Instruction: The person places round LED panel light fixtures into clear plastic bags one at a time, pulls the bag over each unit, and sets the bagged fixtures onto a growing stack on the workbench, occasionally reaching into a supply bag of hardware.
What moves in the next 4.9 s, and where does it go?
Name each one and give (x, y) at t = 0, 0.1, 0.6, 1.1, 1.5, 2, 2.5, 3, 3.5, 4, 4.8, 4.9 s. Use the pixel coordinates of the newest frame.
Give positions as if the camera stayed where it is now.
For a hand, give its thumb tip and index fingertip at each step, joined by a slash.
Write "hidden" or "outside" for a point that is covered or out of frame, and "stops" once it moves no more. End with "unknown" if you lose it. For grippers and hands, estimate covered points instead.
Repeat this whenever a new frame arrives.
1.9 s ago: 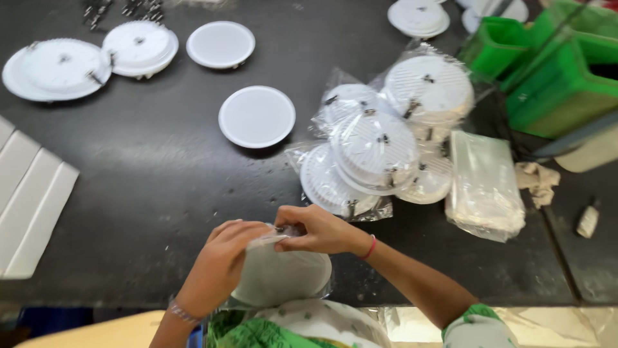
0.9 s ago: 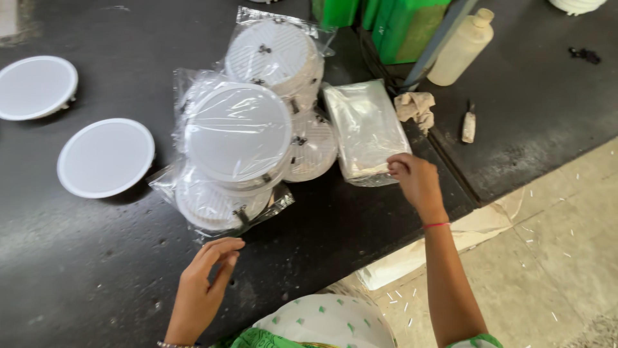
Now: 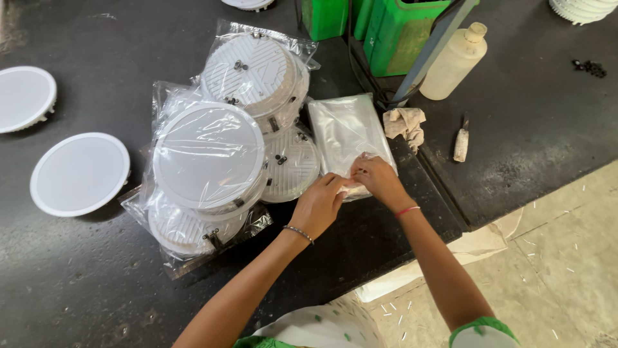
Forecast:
clear plastic bag: (350, 143) (349, 143) (351, 140) (350, 139) (351, 137) (358, 148) (437, 227) (280, 243) (123, 328) outside outside outside
left hand: (343, 194)/(350, 185) (344, 188)/(347, 178) (343, 169)/(341, 168) (350, 179)/(355, 169) (355, 165)/(350, 164) (357, 173)/(360, 170) (352, 171)/(366, 154) (220, 214)/(214, 211) (18, 344)/(43, 342) outside outside outside/(79, 347)
right hand: (355, 176)/(356, 173) (354, 174)/(354, 170) (363, 173)/(359, 165) (376, 156)/(371, 153) (371, 167)/(371, 162) (391, 181)/(389, 177) (536, 180)/(526, 172) (275, 212)/(277, 199) (136, 237)/(137, 240) (26, 274)/(28, 273) outside outside/(5, 326)

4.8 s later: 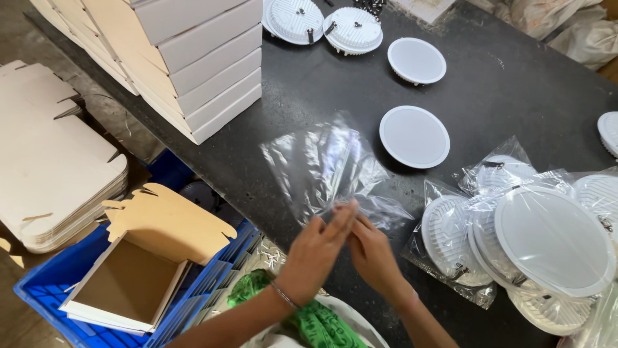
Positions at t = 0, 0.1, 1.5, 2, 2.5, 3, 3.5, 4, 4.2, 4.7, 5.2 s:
round white LED panel light: (414, 137) (414, 137) (411, 149) (379, 242) (351, 226) (314, 205) (337, 211) (322, 204) (297, 182) (289, 169) (334, 216)
clear plastic bag: (328, 174) (328, 196) (291, 163) (303, 162) (277, 179) (251, 180) (286, 180) (304, 182) (293, 173) (292, 172) (337, 199)
left hand: (325, 242)/(351, 207) (343, 273)/(372, 245) (322, 200)/(332, 189) (328, 205)/(350, 174) (322, 218)/(346, 191) (287, 206)/(297, 171) (347, 212)/(359, 194) (341, 212)/(348, 197) (330, 210)/(342, 195) (296, 214)/(303, 193) (304, 160)/(304, 167)
right hand: (350, 235)/(340, 211) (319, 209)/(331, 176) (439, 154)/(437, 150) (429, 234)/(415, 227) (391, 234)/(382, 222) (353, 211)/(345, 202) (377, 225)/(371, 215) (359, 223)/(355, 212) (330, 204)/(328, 201) (323, 189)/(320, 181) (390, 184)/(378, 181)

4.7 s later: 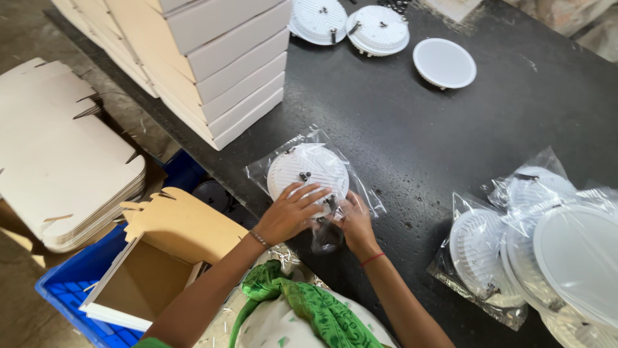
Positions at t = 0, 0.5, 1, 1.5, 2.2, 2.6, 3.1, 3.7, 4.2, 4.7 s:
round white LED panel light: (308, 178) (354, 233) (362, 264) (363, 270) (359, 272) (363, 273) (369, 279) (527, 237) outside (616, 252)
clear plastic bag: (311, 182) (358, 215) (363, 248) (365, 261) (362, 263) (366, 267) (373, 275) (525, 229) outside (617, 250)
left hand: (315, 226)/(324, 206) (329, 175)/(328, 182) (361, 203)/(355, 207) (386, 222)/(385, 216) (391, 236)/(394, 220) (373, 238)/(389, 236) (391, 258)/(396, 245) (463, 256)/(465, 228) (434, 265)/(440, 245) (315, 195)/(314, 186)
right hand: (342, 200)/(338, 190) (416, 200)/(403, 195) (391, 236)/(390, 234) (390, 222)/(382, 226) (392, 226)/(385, 224) (393, 225)/(392, 234) (407, 255)/(409, 253) (579, 330)/(607, 335) (611, 331)/outside (397, 175)/(395, 168)

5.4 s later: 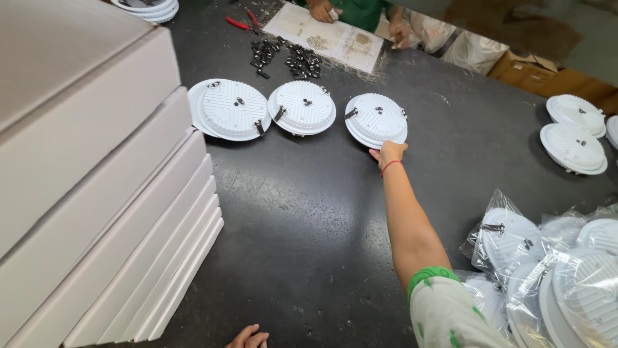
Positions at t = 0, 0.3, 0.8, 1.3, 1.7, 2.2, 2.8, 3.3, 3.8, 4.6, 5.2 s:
round white LED panel light: (376, 129) (374, 144) (343, 321) (345, 321) (360, 330) (362, 347) outside stops
round white LED panel light: (377, 118) (376, 137) (349, 319) (434, 240) (418, 260) stops
left hand: (273, 323)/(270, 319) (262, 332)/(262, 324) (298, 291)/(297, 279) (299, 320)/(299, 312) (317, 347)/(314, 337) outside outside outside outside outside outside
right hand: (387, 138)/(398, 136) (387, 156)/(384, 147) (393, 325)/(382, 313) (475, 258)/(470, 246) (434, 296)/(430, 284) outside outside outside outside outside (423, 295)/(426, 305)

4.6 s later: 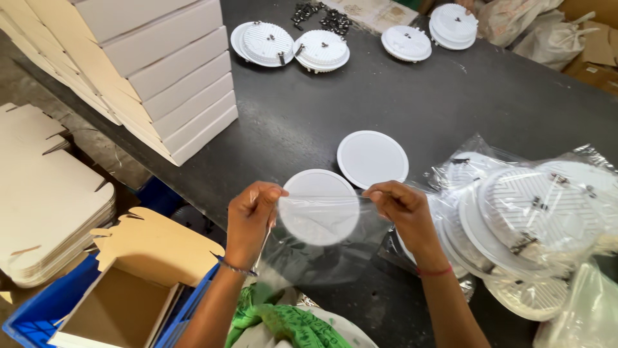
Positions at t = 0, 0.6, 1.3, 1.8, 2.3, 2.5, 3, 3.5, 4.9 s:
round white LED panel light: (319, 207) (319, 207) (319, 207) (319, 207) (319, 207) (319, 207) (313, 200) (348, 246) (296, 218)
clear plastic bag: (319, 242) (256, 139) (289, 200) (267, 190) (245, 143) (233, 135) (229, 152) (226, 181) (239, 184)
left hand: (276, 191)/(284, 199) (206, 120)/(198, 123) (304, 261)/(314, 234) (285, 252)/(304, 227) (251, 207)/(268, 179) (236, 187)/(250, 158) (243, 174)/(263, 153) (272, 226)/(289, 177) (266, 234)/(289, 198)
right hand: (375, 194)/(369, 196) (316, 92)/(312, 91) (287, 216)/(289, 185) (260, 180)/(268, 149) (242, 165)/(258, 129) (263, 203)/(267, 182) (351, 230)/(331, 207) (390, 222)/(378, 223) (333, 226)/(325, 218)

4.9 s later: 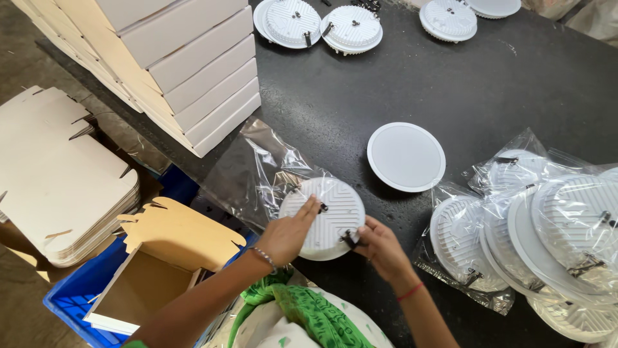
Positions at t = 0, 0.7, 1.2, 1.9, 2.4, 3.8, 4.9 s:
round white LED panel light: (322, 218) (330, 206) (325, 183) (316, 179) (334, 237) (331, 274) (331, 264)
clear plastic bag: (263, 182) (300, 183) (317, 179) (314, 179) (337, 211) (334, 262) (337, 259)
left hand: (290, 235)/(315, 198) (319, 241)/(352, 207) (307, 234)/(340, 206) (326, 218)/(338, 203) (295, 175)/(306, 187) (343, 226)/(328, 223) (331, 222)/(334, 213)
right hand: (360, 228)/(351, 218) (369, 219)/(369, 210) (355, 206)/(349, 199) (356, 207)/(377, 186) (383, 204)/(372, 197) (339, 222)/(337, 222) (348, 232)/(345, 226)

